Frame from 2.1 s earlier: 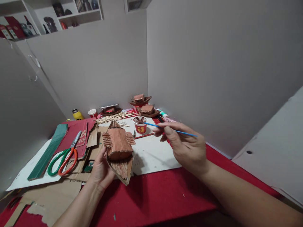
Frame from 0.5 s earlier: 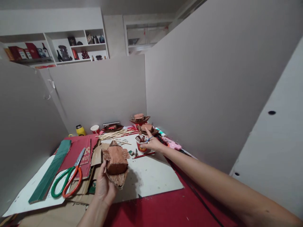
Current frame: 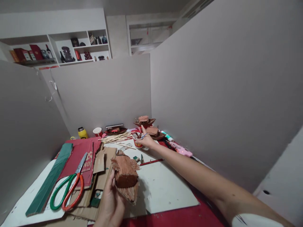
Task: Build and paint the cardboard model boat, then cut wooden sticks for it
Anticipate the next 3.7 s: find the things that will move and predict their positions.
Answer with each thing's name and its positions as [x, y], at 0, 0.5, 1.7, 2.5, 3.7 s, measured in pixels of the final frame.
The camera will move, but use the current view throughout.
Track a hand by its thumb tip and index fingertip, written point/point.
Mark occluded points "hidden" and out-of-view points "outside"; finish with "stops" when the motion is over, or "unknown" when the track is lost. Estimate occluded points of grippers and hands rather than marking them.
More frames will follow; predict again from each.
brown cardboard model boat with side flaps: [126, 175] [127, 172] [147, 174] [142, 179] [145, 180]
left hand: [117, 171]/[121, 164] [120, 171]/[125, 162] [119, 172]/[118, 164] [115, 169]/[121, 172] [119, 173]/[118, 170]

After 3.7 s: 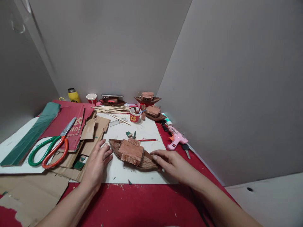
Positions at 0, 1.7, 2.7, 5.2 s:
brown cardboard model boat with side flaps: [133, 154] [124, 160] stops
left hand: [107, 144]/[106, 140] [105, 137]/[108, 136] [99, 143]/[94, 126] [79, 101]/[73, 103]
right hand: [152, 156]/[149, 161] [156, 168]/[150, 163] [155, 159]/[148, 147] unknown

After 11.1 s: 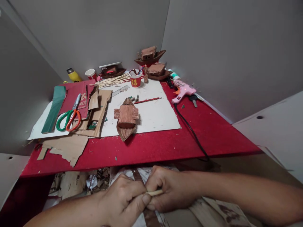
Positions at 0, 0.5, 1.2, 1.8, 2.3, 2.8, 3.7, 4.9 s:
pale wooden stick: [150, 194] [150, 191] [147, 183] [137, 163] [158, 143] [182, 121] [151, 101] [145, 101]
short broken piece of wooden stick: hidden hidden hidden hidden [143, 159] [109, 123] [109, 101] [105, 107]
left hand: [146, 202]/[138, 207] [145, 192]/[137, 201] [140, 174]/[139, 195] [128, 162]/[135, 160] [130, 165]/[132, 165] [95, 130]/[97, 132] [107, 100]/[108, 104] [147, 102]/[146, 109]
right hand: [151, 208]/[166, 202] [151, 203]/[167, 197] [147, 195]/[166, 190] [141, 161]/[157, 170] [188, 123]/[181, 142] [176, 111]/[168, 122] [150, 88]/[147, 98] [147, 92]/[150, 98]

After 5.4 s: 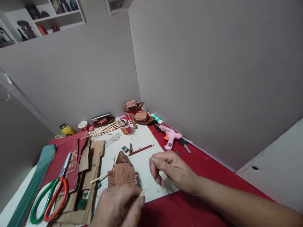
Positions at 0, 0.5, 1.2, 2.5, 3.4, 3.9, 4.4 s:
pale wooden stick: [143, 179] [145, 184] [145, 185] [147, 187] [149, 190] [143, 184] [141, 188]
right hand: [151, 159]/[154, 177] [146, 180]/[155, 193] [146, 180]/[153, 195] [149, 184]/[155, 193] [156, 196]/[170, 209] [155, 201]/[168, 216] [158, 210]/[174, 220]

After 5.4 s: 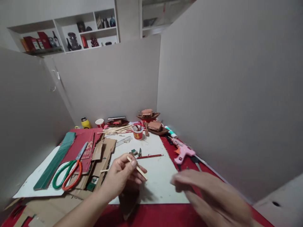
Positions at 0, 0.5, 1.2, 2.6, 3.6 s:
pale wooden stick: [137, 168] [153, 208] [156, 198] [156, 191] [153, 199]
left hand: [138, 160]/[137, 166] [159, 200]/[154, 218] [154, 202]/[151, 216] [148, 195]/[156, 200] [155, 200]/[154, 216]
right hand: [187, 200]/[177, 188] [156, 193]/[164, 203] [159, 198]/[169, 207] [158, 188]/[166, 195] [158, 200]/[161, 210]

